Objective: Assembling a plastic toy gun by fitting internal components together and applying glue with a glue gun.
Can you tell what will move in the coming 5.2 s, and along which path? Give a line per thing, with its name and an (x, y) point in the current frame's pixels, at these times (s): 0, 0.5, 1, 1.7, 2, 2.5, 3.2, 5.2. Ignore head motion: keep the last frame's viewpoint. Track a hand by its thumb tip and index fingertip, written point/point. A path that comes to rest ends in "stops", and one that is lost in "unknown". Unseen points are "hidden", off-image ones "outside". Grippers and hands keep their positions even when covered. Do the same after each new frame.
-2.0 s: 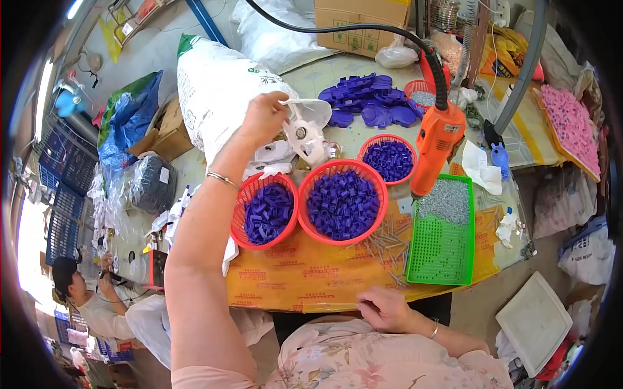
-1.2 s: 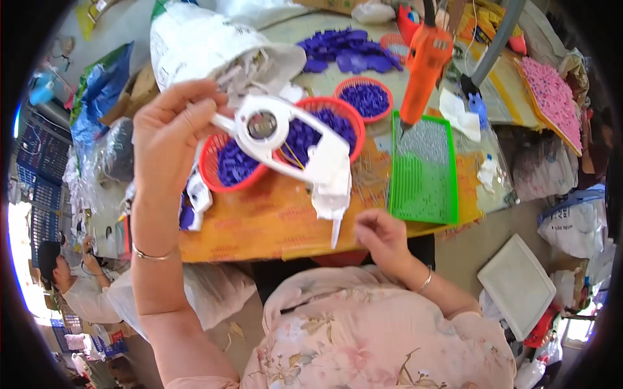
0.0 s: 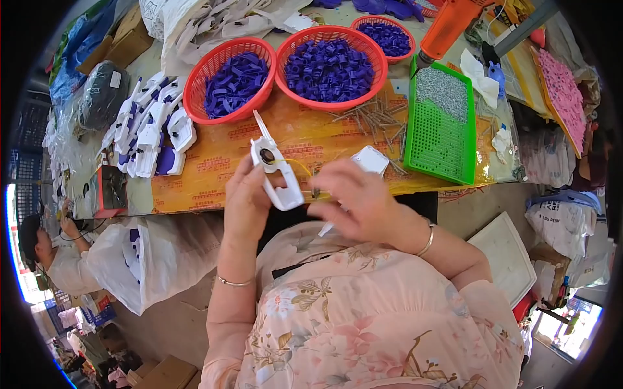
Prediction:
white toy gun shell half with speaker: (274, 172) (267, 162) (327, 161) (265, 153) (265, 153) (285, 162) (309, 147) (349, 197)
white toy gun shell half with battery box: (368, 163) (368, 163) (360, 179) (341, 182) (341, 182) (322, 206) (318, 210) (302, 194)
small green and yellow circuit board: (316, 182) (315, 186) (349, 140) (306, 163) (304, 163) (310, 143) (317, 160) (324, 153)
left hand: (260, 164)/(271, 149) (260, 165)/(255, 155) (332, 208)/(329, 199) (283, 200)/(279, 180) (324, 217)/(312, 194) (283, 229)/(281, 218) (291, 155)/(290, 153) (300, 181)/(317, 162)
right hand: (318, 205)/(317, 185) (323, 185)/(305, 178) (361, 148)/(356, 139) (329, 155)/(325, 148) (325, 153)/(319, 143) (309, 144)/(301, 131) (318, 162)/(323, 150) (335, 155)/(335, 149)

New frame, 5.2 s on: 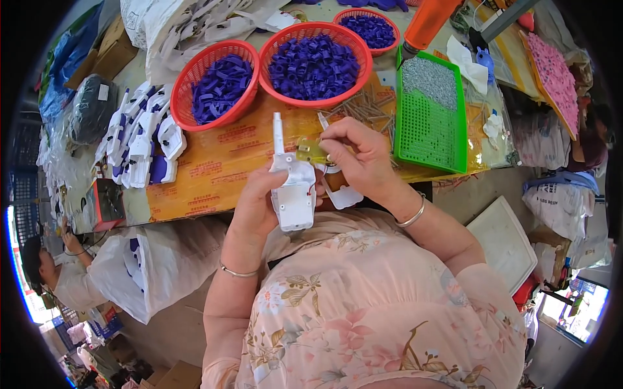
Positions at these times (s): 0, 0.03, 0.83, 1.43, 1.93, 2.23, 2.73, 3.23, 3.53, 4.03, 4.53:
white toy gun shell half with speaker: (341, 193) (340, 192) (341, 199) (343, 211) (339, 210) (341, 209) (344, 185) (340, 175) stops
white toy gun shell half with battery box: (293, 193) (293, 191) (310, 192) (313, 196) (310, 196) (311, 199) (316, 194) (311, 182) (310, 179) stops
small green and yellow circuit board: (312, 151) (315, 148) (308, 174) (308, 172) (303, 174) (305, 176) (311, 173) (304, 162) stops
left hand: (290, 179)/(307, 160) (287, 181)/(306, 157) (305, 191)/(311, 153) (303, 184)/(316, 157) (295, 187)/(311, 157) (290, 187)/(310, 159) (303, 184)/(317, 158) (297, 175)/(310, 147) stops
right hand: (324, 151)/(323, 146) (328, 145)/(327, 140) (321, 161)/(321, 156) (323, 168)/(329, 163) (318, 170)/(326, 167) (316, 169)/(324, 166) (336, 157)/(334, 142) (351, 170)/(336, 147) (344, 179)/(334, 157) (348, 175)/(346, 169) (504, 67)/(530, 52)

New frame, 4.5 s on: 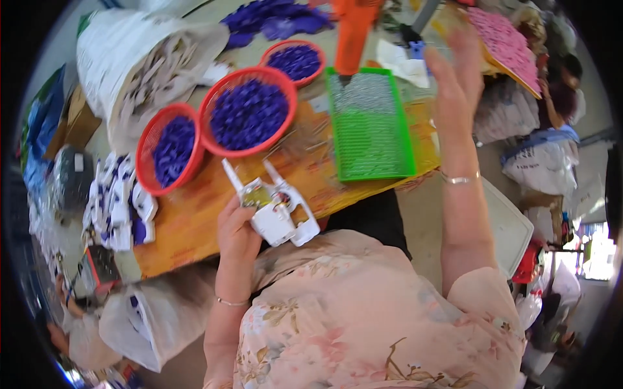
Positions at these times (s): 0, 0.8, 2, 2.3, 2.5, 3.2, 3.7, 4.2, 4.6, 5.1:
white toy gun shell half with speaker: (296, 210) (301, 213) (321, 217) (322, 218) (321, 217) (323, 217) (325, 218) (331, 238) (331, 238) (327, 227)
white toy gun shell half with battery box: (268, 214) (274, 218) (293, 221) stops
small green and yellow circuit board: (257, 197) (264, 200) (285, 202) (286, 203) (285, 202) (287, 201) (289, 202) (291, 201) (287, 201) (292, 201)
orange electric screwdriver: (354, 34) (339, 36) (408, 100) (410, 103) (409, 103) (412, 102) (425, 121) (393, 135) (387, 143) (387, 123)
left hand: (254, 212)/(259, 185) (260, 216)/(268, 188) (277, 215)/(287, 188) (278, 212)/(288, 188) (277, 214)/(288, 188) (279, 213)/(289, 188) (283, 211)/(293, 188) stops
right hand: (425, 56)/(455, 28) (333, 75)/(325, 42) (360, 122)/(375, 110) (359, 122)/(376, 115) (358, 124)/(376, 119) (361, 123)/(377, 113) (308, 195)/(339, 152) (285, 214)/(310, 153) (283, 213)/(307, 164) (298, 209)/(314, 152)

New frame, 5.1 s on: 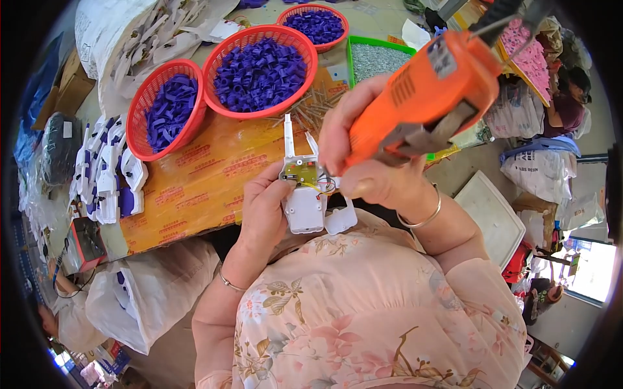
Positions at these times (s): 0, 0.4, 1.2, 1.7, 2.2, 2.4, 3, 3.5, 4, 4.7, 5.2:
white toy gun shell half with speaker: (338, 206) (334, 199) (324, 217) (324, 220) (321, 223) (321, 224) (320, 225) (318, 227) (320, 227) stops
white toy gun shell half with battery box: (304, 199) (301, 202) (299, 210) (301, 214) (303, 217) (304, 218) (303, 218) (302, 220) (305, 221) stops
small green and yellow circuit board: (302, 175) (299, 180) (292, 188) (294, 193) (294, 191) (294, 192) (292, 194) (294, 195) stops
orange electric screwdriver: (423, 102) (369, 1) stops
left hand: (291, 186)/(306, 161) (288, 187)/(301, 163) (293, 193)/(293, 170) (292, 194)/(290, 173) (287, 192)/(287, 168) (287, 193)/(286, 168) (285, 191)/(278, 166) (283, 192)/(278, 174) stops
right hand: (332, 185)/(352, 120) (338, 158)/(349, 122) (311, 185)/(302, 172) (311, 187)/(303, 174) stops

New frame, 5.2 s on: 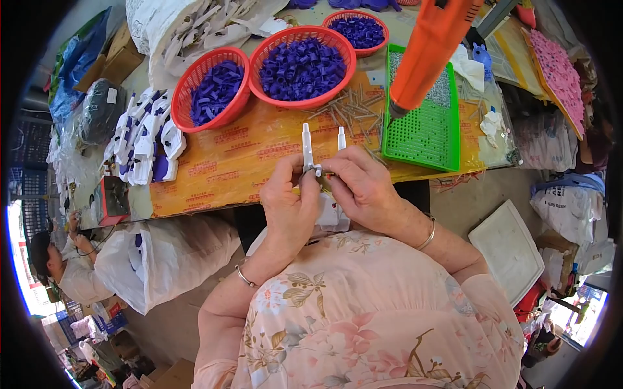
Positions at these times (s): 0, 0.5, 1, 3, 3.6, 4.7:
white toy gun shell half with speaker: (342, 219) (347, 220) (349, 223) (346, 139) (345, 191) (345, 190)
white toy gun shell half with battery box: (327, 209) (330, 210) (329, 212) (318, 201) (314, 204) (313, 203)
small green and yellow circuit board: (322, 185) (326, 187) (325, 190) (310, 183) stops
left hand: (311, 174)/(309, 161) (312, 174)/(309, 163) (312, 174)/(314, 168) (298, 168)/(304, 167) stops
right hand: (333, 179)/(326, 166) (333, 182)/(328, 168) (337, 182)/(329, 169) (323, 174)/(314, 164) (329, 130)/(325, 122) (355, 110)/(357, 104)

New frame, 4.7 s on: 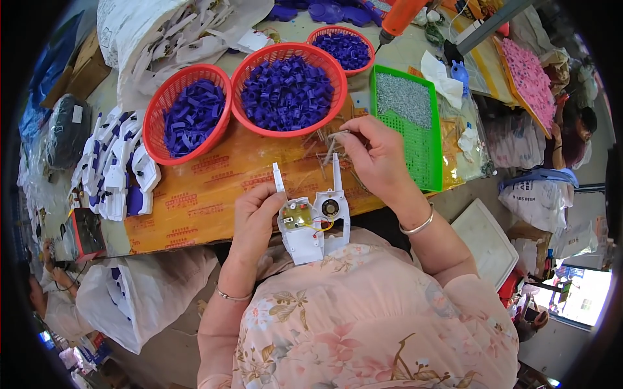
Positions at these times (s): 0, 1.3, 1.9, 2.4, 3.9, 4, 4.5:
white toy gun shell half with speaker: (333, 218) (339, 233) (340, 235) (340, 235) (335, 219) (332, 218) (328, 217)
orange electric screwdriver: (402, 17) (402, 17) (402, 17) (402, 17) (385, 52) (403, 56) (477, 97)
thin metal spring: (331, 148) (292, 182) (289, 178) (288, 178) (289, 191) (286, 190) (276, 189)
right hand: (343, 138)/(345, 131) (292, 185)/(292, 178) (291, 183)/(291, 177) (289, 184)/(288, 179) (395, 60)/(393, 18) (396, 66)/(392, 20) (450, 122)/(441, 96)

